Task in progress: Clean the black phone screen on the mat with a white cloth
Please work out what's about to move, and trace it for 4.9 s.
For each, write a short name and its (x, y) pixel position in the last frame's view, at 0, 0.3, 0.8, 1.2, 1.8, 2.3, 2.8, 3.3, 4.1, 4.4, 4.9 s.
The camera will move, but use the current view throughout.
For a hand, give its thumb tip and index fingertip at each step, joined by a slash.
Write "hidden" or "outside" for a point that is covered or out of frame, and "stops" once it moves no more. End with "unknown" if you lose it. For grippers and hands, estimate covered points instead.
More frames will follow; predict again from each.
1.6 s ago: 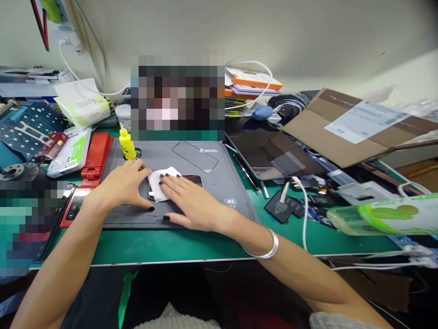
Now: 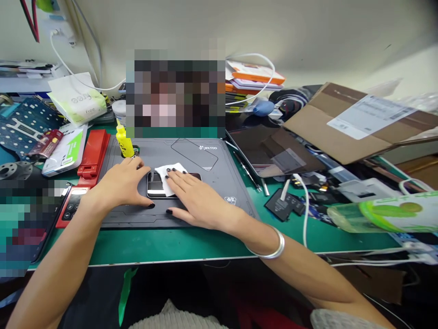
white cleaning cloth: (170, 178) (163, 186) (179, 180) (174, 182) (176, 178) (185, 179) (181, 191) (188, 182) stops
right hand: (166, 216)/(162, 185) (166, 224)/(161, 190) (173, 205)/(172, 185) (174, 204)/(169, 188) (177, 203)/(173, 179) (193, 207)/(182, 189) (194, 212)/(182, 199) (195, 201)/(186, 192) stops

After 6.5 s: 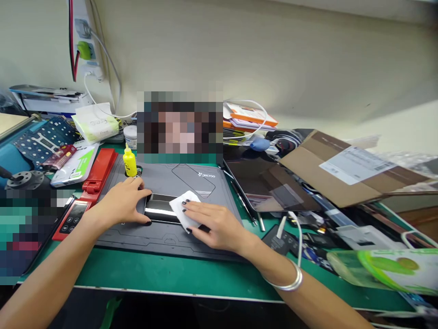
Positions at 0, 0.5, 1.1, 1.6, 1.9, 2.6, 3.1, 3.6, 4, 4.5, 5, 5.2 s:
right hand: (190, 227)/(181, 219) (195, 218)/(188, 210) (193, 228)/(186, 219) (190, 227)/(182, 214) (189, 232)/(179, 215) (192, 228)/(181, 216) (193, 224)/(183, 213) (194, 224)/(183, 212) (193, 228)/(181, 216) (192, 229)/(182, 216) (189, 235)/(179, 221) (192, 229)/(181, 218)

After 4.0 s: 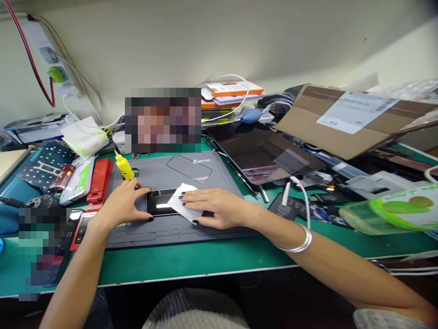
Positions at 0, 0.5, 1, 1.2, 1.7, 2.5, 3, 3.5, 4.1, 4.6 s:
right hand: (196, 216)/(182, 208) (194, 217)/(183, 208) (193, 223)/(181, 213) (194, 217)/(182, 209) (194, 217)/(183, 206) (193, 212)/(182, 203) (190, 214)/(178, 200) (192, 222)/(181, 202) (188, 222)/(178, 200) (193, 225)/(183, 201)

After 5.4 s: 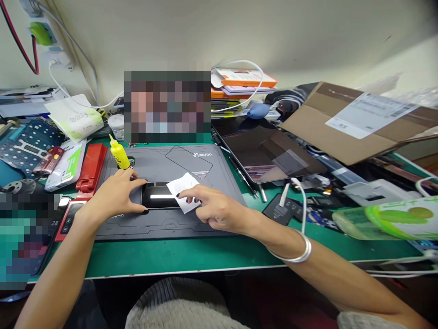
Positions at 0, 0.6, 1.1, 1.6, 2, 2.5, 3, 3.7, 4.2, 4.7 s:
white cleaning cloth: (184, 192) (184, 192) (184, 192) (184, 192) (177, 197) (175, 198) (179, 192) (178, 193) (174, 199) (169, 201)
right hand: (202, 208)/(211, 225) (202, 209)/(210, 225) (202, 203)/(210, 222) (204, 204)/(210, 221) (185, 226)/(173, 198) (184, 229)/(172, 200) (182, 230)/(173, 197) (181, 228)/(171, 195) (179, 236)/(168, 201) (179, 238)/(167, 204)

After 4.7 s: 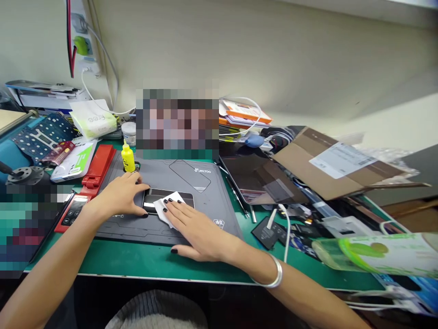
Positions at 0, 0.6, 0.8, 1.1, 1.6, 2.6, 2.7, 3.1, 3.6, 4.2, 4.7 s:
white cleaning cloth: (168, 207) (180, 199) (171, 207) (175, 207) (171, 208) (185, 199) (176, 208) (179, 207) (172, 208) (180, 201) (181, 198)
right hand: (174, 245)/(166, 210) (177, 233)/(172, 201) (175, 244)/(168, 209) (175, 242)/(169, 207) (175, 247)/(168, 212) (180, 233)/(176, 203) (177, 246)/(171, 211) (178, 240)/(173, 207) (175, 249)/(168, 214) (180, 230)/(174, 202) (181, 227)/(175, 200)

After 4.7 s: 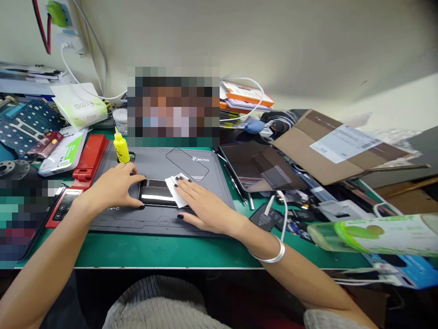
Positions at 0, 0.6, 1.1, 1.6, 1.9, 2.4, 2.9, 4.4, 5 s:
white cleaning cloth: (177, 189) (176, 194) (167, 197) (169, 196) (174, 195) (168, 198) (177, 196) (176, 197) (174, 197)
right hand: (177, 218)/(171, 191) (174, 226)/(168, 197) (171, 236)/(164, 203) (171, 233)/(166, 201) (173, 226)/(168, 197) (171, 235)/(165, 204) (175, 220)/(172, 197) (176, 219)/(171, 200) (175, 224)/(168, 203)

